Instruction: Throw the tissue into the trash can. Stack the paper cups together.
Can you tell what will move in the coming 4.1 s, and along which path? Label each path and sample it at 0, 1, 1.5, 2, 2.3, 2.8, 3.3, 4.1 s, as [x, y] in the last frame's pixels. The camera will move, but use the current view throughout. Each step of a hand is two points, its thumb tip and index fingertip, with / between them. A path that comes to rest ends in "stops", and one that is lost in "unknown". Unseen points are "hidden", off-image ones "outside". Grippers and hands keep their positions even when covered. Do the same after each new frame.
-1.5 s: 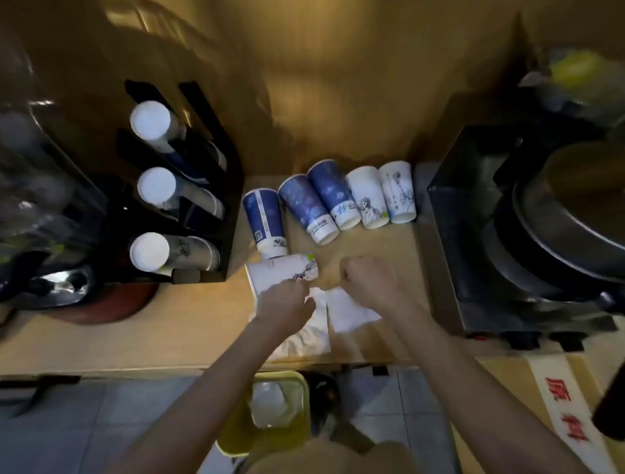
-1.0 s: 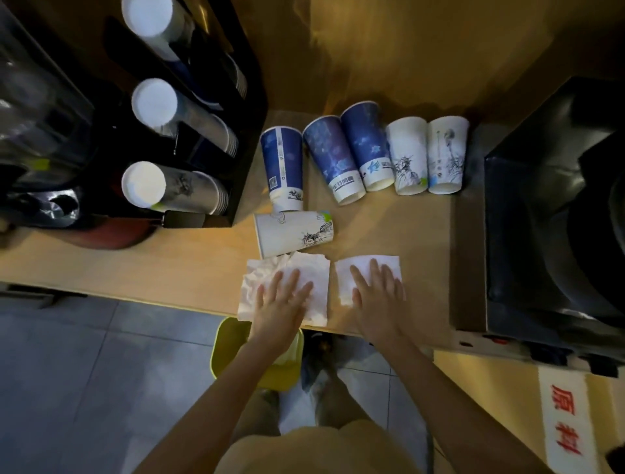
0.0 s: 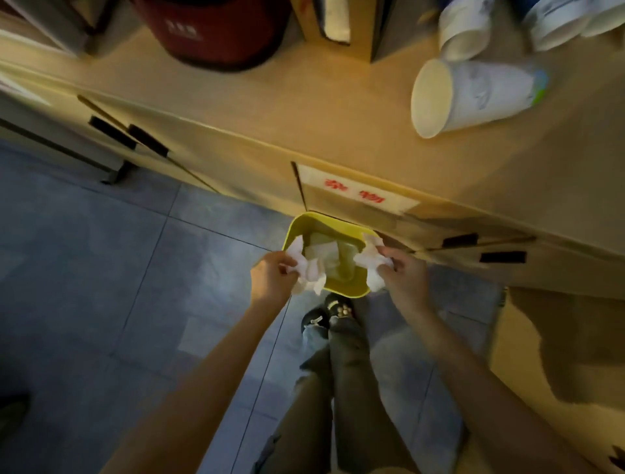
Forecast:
large crumpled white tissue: [306, 268] [320, 248] [334, 261] stops
small white tissue: [372, 262] [344, 256] hidden hidden hidden hidden hidden hidden
white printed paper cup: [477, 95] [477, 95] [477, 95] [477, 95] [477, 95] [486, 92] [471, 103] [541, 57]
white printed paper cup: [601, 15] [601, 15] [601, 15] [601, 15] [601, 15] [601, 15] outside outside
left hand: [292, 272]/[294, 266] [330, 265]/[325, 255] [332, 246]/[329, 255] [438, 104]/[426, 106] [554, 34]/outside [484, 115]/[503, 8] [475, 111]/[483, 41] outside/[558, 25]
right hand: [378, 267]/[372, 250] [347, 266]/[344, 257] [355, 236]/[354, 244] [482, 121]/[464, 128] outside outside outside outside

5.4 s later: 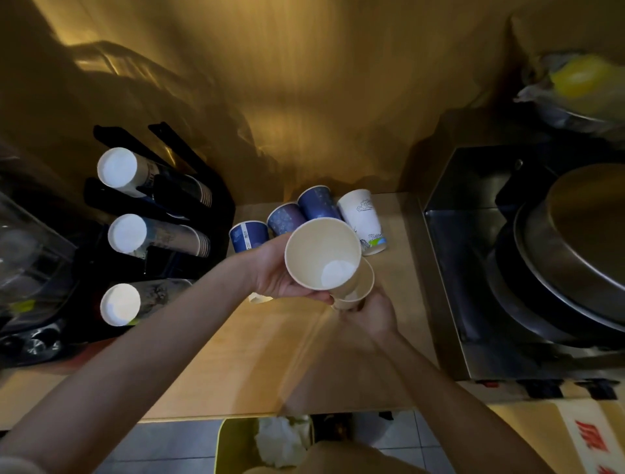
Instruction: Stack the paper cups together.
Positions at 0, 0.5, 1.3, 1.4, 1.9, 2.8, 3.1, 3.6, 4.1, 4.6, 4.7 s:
white printed paper cup: [323, 256] [350, 270] [349, 279] [350, 279] [349, 279] [347, 278] [371, 267] [412, 262] stops
white printed paper cup: [354, 286] [342, 297] [348, 285] [349, 284] [347, 284] [347, 283] [369, 276] [408, 270] [408, 263] stops
white printed paper cup: [362, 221] [362, 221] [362, 221] [363, 211] [375, 193] [347, 272] [374, 261] [416, 255] stops
purple-blue snowflake paper cup: [286, 219] [286, 219] [286, 219] [286, 219] [286, 219] [286, 219] [286, 219] [286, 219] [286, 219] [297, 234] [298, 236]
left hand: [325, 238]/[335, 266] [337, 246]/[332, 274] [359, 306]/[339, 249] [360, 305]/[339, 249] [357, 306]/[338, 250] [357, 306]/[332, 252] [378, 297]/[359, 243] [411, 285]/[397, 229] [359, 249]/[356, 233] [314, 238]/[283, 222] [312, 235]/[278, 228]
right hand: [336, 310]/[349, 299] [338, 306]/[348, 290] [377, 247]/[376, 240] [369, 233]/[381, 220] [362, 221]/[387, 216] [333, 297]/[360, 248] [360, 284]/[382, 240] [400, 279]/[429, 238] [376, 215]/[387, 196] [318, 225]/[336, 203] [316, 231]/[339, 207]

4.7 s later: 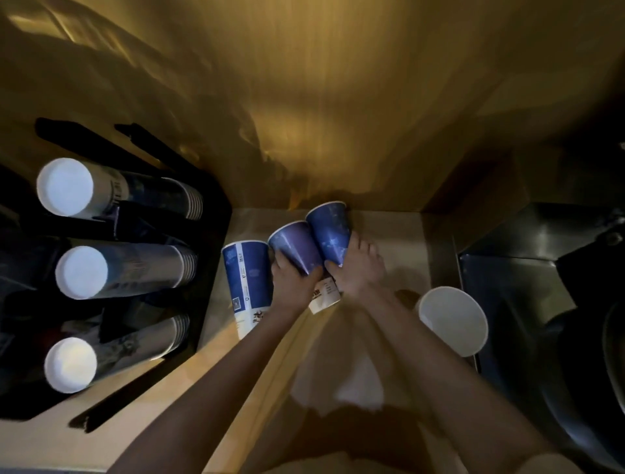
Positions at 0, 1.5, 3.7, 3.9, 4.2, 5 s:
blue paper cup with white stripe: [249, 285] [249, 285] [320, 220] [324, 238] [325, 257] [247, 268]
purple-blue snowflake paper cup: [303, 260] [319, 240] [336, 271] [338, 272] [325, 273] [256, 257]
dark blue snowflake paper cup: [332, 236] [333, 284] [329, 293] [330, 293] [326, 286] [270, 240]
left hand: [320, 267]/[280, 250] [341, 287]/[297, 221] [347, 266]/[299, 214] [346, 280]/[309, 227] [340, 299]/[310, 243] [201, 237]/[268, 279]
right hand: [325, 260]/[355, 231] [329, 278]/[330, 274] [342, 269]/[328, 269] [341, 272]/[331, 274] [336, 272]/[328, 268] [298, 248]/[277, 193]

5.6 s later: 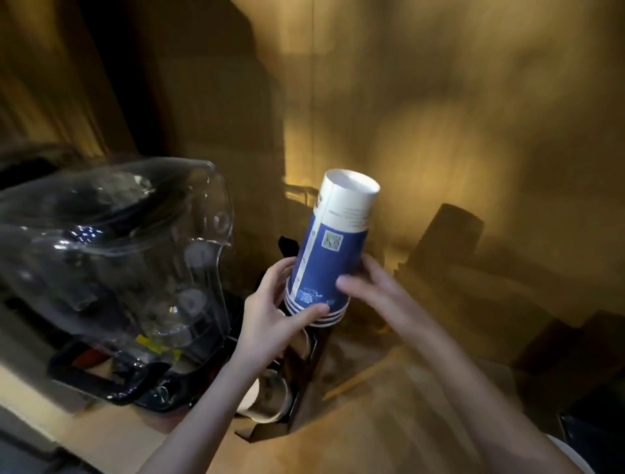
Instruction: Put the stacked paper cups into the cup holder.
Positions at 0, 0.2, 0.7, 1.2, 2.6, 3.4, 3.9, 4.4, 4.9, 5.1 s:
white printed paper cup: outside outside outside outside outside [547, 468] [424, 376] [303, 353] [211, 382] [211, 385]
white printed paper cup: outside outside outside outside outside outside [422, 369] [307, 346] [216, 376] [215, 380]
white printed paper cup: [557, 472] [557, 472] [557, 472] [557, 472] [557, 472] [554, 464] [430, 395] [294, 371] [200, 393] [204, 393]
blue paper cup with white stripe: [326, 264] [312, 244] [285, 236] [293, 257] [298, 278] stops
purple-blue snowflake paper cup: [329, 254] [315, 234] [283, 232] [292, 254] [296, 275] stops
dark blue snowflake paper cup: [332, 244] [318, 224] [281, 227] [289, 250] [295, 272] stops
left hand: [331, 312]/[304, 258] [314, 285]/[286, 239] [294, 226]/[272, 175] [297, 257]/[281, 217] [510, 407]/[502, 360] [520, 440]/[518, 463] [429, 402]/[432, 407] [298, 433]/[287, 341] [195, 436]/[212, 333] [198, 418]/[200, 338]
right hand: [329, 286]/[332, 258] [298, 282]/[316, 235] [273, 274]/[291, 230] [283, 282]/[306, 237] [532, 414]/[553, 379] outside [466, 415]/[452, 413] [295, 417]/[312, 355] [189, 426]/[228, 367] [203, 423]/[246, 355]

